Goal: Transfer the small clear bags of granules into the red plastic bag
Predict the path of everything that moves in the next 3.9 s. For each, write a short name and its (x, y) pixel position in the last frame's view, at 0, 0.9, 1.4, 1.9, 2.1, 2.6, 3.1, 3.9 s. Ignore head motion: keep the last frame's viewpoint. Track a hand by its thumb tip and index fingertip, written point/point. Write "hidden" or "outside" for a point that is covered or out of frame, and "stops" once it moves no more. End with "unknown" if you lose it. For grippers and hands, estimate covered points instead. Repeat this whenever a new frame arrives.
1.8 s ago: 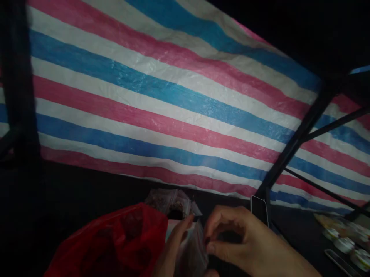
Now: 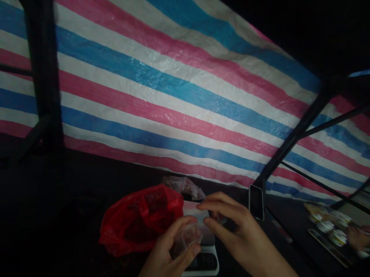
red plastic bag: (140, 220) (140, 220) (140, 220) (140, 220) (140, 220) (153, 218) (138, 231) (131, 248)
small clear bag of granules: (188, 238) (176, 232) (174, 227) (183, 228) (209, 195) (211, 200) stops
left hand: (197, 240)/(195, 222) (175, 214)/(178, 219) (174, 213)/(176, 215) unknown
right hand: (200, 217)/(190, 210) (187, 210)/(182, 215) (181, 209)/(178, 214) (188, 209)/(190, 218) (220, 182)/(215, 189) (180, 195)/(172, 192) (170, 229)/(153, 204) (167, 239)/(156, 225)

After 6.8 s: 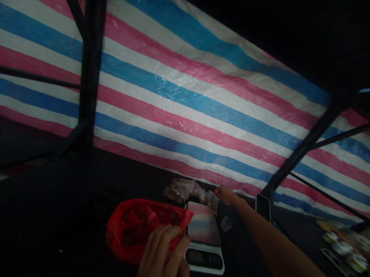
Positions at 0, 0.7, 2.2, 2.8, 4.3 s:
red plastic bag: hidden (144, 235) (144, 235) (144, 235) (153, 219)
small clear bag of granules: (213, 202) (197, 227) (158, 208) (164, 207) (157, 217)
right hand: (208, 194)/(208, 190) (200, 237)/(203, 235) (159, 209)/(165, 194) (168, 212)/(170, 193) (171, 217)/(159, 218)

